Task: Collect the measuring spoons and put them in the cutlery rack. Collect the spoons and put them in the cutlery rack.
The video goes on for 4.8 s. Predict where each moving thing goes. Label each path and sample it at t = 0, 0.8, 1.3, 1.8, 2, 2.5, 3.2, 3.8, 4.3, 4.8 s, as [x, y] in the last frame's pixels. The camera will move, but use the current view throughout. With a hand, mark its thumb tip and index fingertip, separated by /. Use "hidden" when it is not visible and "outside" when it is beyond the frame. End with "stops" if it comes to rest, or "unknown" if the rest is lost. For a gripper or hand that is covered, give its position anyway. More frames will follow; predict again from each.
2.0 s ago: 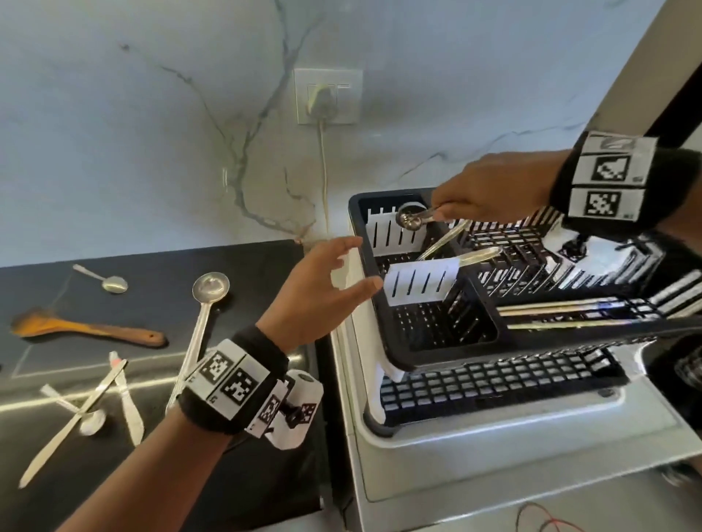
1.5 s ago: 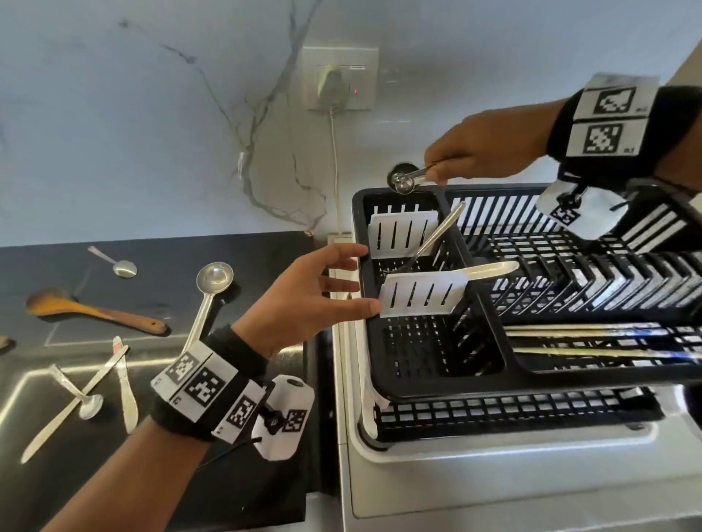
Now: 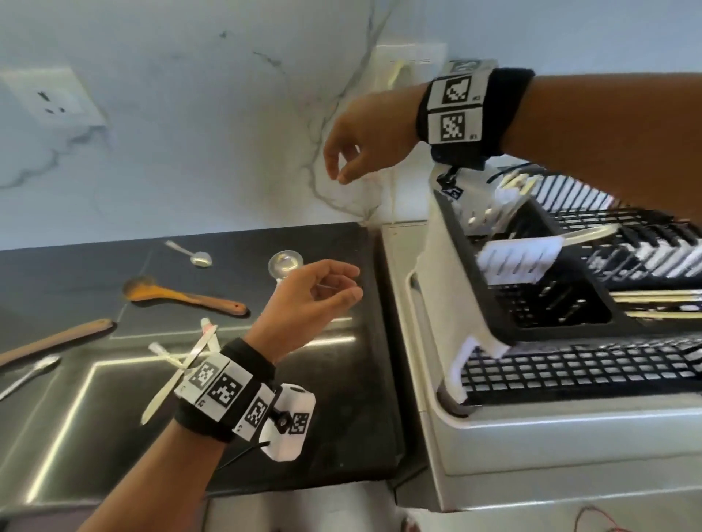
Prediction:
small steel spoon: [171, 359] [161, 359] [163, 356] [134, 382] [120, 394] outside outside [56, 389] [79, 358] [104, 352]
small steel spoon: [30, 376] [30, 376] [30, 376] [30, 376] [30, 376] [25, 380] [43, 399] [77, 378] [98, 370] [120, 364]
left hand: [360, 293]/[360, 275] [78, 479]/[67, 436] [77, 479]/[69, 438] [137, 417]/[151, 410] [121, 425]/[132, 415] outside outside [57, 398]/[64, 380] [82, 368]/[88, 356] [108, 365]/[112, 352]
right hand: [337, 177]/[335, 177] [174, 379]/[172, 371] [172, 371]/[165, 357] [141, 405]/[129, 409] [128, 364]/[126, 358] [38, 376]/[21, 371] [23, 388]/[17, 393] [46, 363]/[48, 348] [182, 268]/[185, 259] [198, 266]/[204, 255]

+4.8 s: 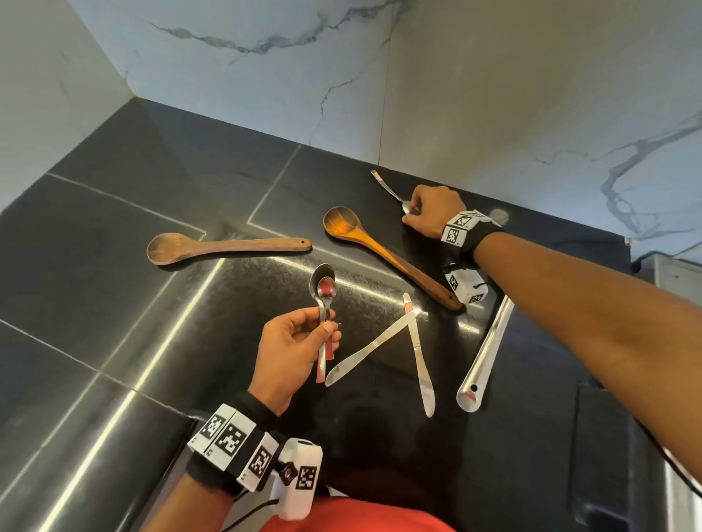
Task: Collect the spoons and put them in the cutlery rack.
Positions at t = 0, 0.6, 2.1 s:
small steel spoon: [325, 309] [305, 315] [457, 489]
small steel spoon: [324, 318] [306, 324] [462, 487]
small steel spoon: [396, 196] [399, 213] [470, 469]
left hand: [327, 328]/[331, 313] [312, 332]/[318, 319] [396, 463]/[413, 464]
right hand: [405, 219]/[414, 208] [425, 194]/[420, 192] [466, 432]/[463, 412]

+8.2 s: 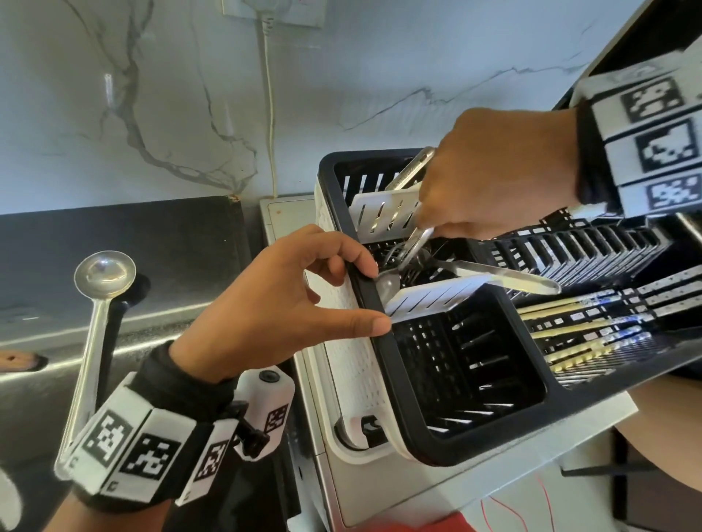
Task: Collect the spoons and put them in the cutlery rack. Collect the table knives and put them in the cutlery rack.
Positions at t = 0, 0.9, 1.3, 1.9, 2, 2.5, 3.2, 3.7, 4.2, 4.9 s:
small steel spoon: hidden hidden [426, 262] [442, 256] [442, 256] [442, 256] hidden hidden hidden hidden
small steel spoon: hidden hidden [429, 262] [445, 255] [445, 255] [445, 255] hidden hidden hidden hidden
small steel spoon: hidden hidden [432, 260] [448, 253] [448, 253] [448, 253] hidden hidden hidden hidden
left hand: [390, 329]/[380, 276] [397, 327]/[384, 278] [392, 330]/[384, 276] [380, 319]/[378, 274] [376, 319]/[378, 275] [294, 356]/[293, 314] outside outside outside outside

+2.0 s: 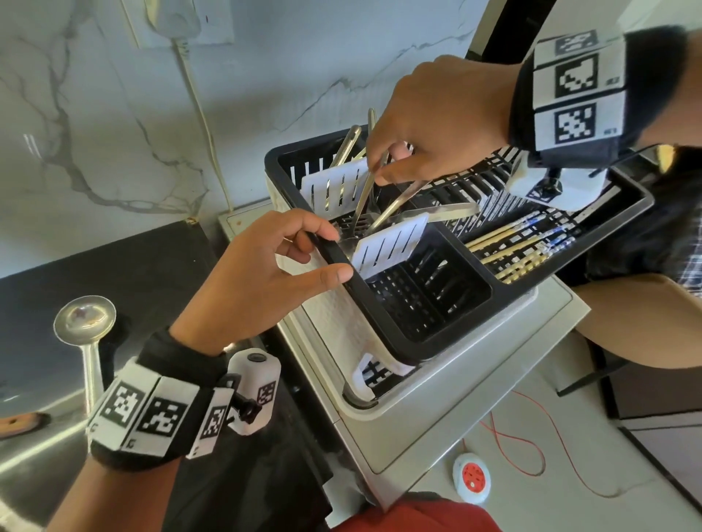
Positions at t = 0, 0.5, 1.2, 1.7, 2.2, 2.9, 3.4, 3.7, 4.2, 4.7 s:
left hand: [345, 269]/[338, 236] [286, 317]/[276, 284] outside outside outside outside outside outside outside outside
right hand: [368, 176]/[365, 171] [212, 195]/[222, 185] [40, 518]/[63, 502] outside/[31, 529] outside outside outside outside outside outside

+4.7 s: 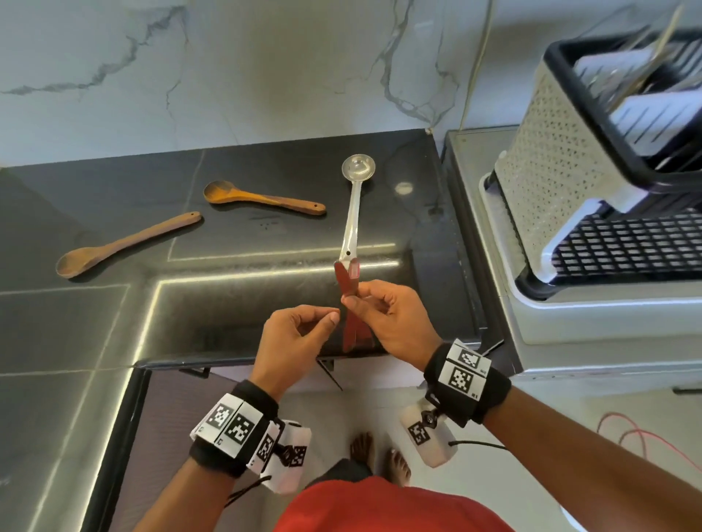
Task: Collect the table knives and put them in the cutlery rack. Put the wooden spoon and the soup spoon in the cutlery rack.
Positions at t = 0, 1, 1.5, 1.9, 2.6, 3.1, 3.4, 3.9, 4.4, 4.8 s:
steel table knife: [352, 299] [695, 143] [659, 169] outside stops
steel table knife: [352, 309] outside [677, 168] outside stops
long steel soup spoon: [353, 213] [353, 213] [353, 213] [353, 213] [353, 213] [342, 174] [274, 183] [276, 194] [226, 185] [195, 201]
orange-brown wooden spoon: [264, 200] [264, 200] [264, 200] [264, 200] [264, 200] [264, 200] [258, 197] [260, 205] [210, 191] [176, 206]
long brown wooden spoon: [128, 241] [128, 241] [128, 241] [128, 241] [128, 241] [128, 241] [128, 241] [134, 239] [166, 237] [170, 226]
left hand: [334, 318]/[340, 311] [651, 174]/[646, 147] [669, 170]/[648, 161] [642, 178]/[635, 160] [280, 276]/[280, 249] [269, 290]/[268, 256] [236, 267]/[232, 254] [131, 228]/[147, 251] [172, 226]/[179, 237] [172, 218]/[189, 226]
right hand: [354, 296]/[347, 294] outside/[689, 143] [690, 153]/[639, 156] [677, 130]/[632, 128] [345, 200]/[364, 203] [339, 179]/[338, 181] [265, 203]/[276, 186] [268, 209]/[281, 199] [217, 200]/[228, 199] [184, 240]/[192, 213]

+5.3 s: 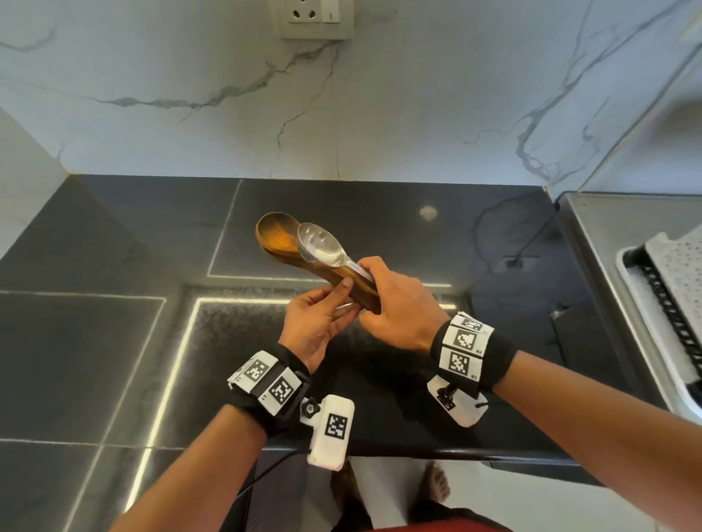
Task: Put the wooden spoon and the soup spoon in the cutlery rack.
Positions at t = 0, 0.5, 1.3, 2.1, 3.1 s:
long steel soup spoon: [361, 273] [499, 279] outside outside outside
orange-brown wooden spoon: [340, 275] [461, 275] outside outside outside
long brown wooden spoon: [349, 289] [513, 302] outside outside outside
left hand: [346, 284]/[354, 282] [500, 292]/[501, 278] outside outside outside
right hand: [358, 313]/[357, 270] [506, 313]/[497, 260] outside outside outside

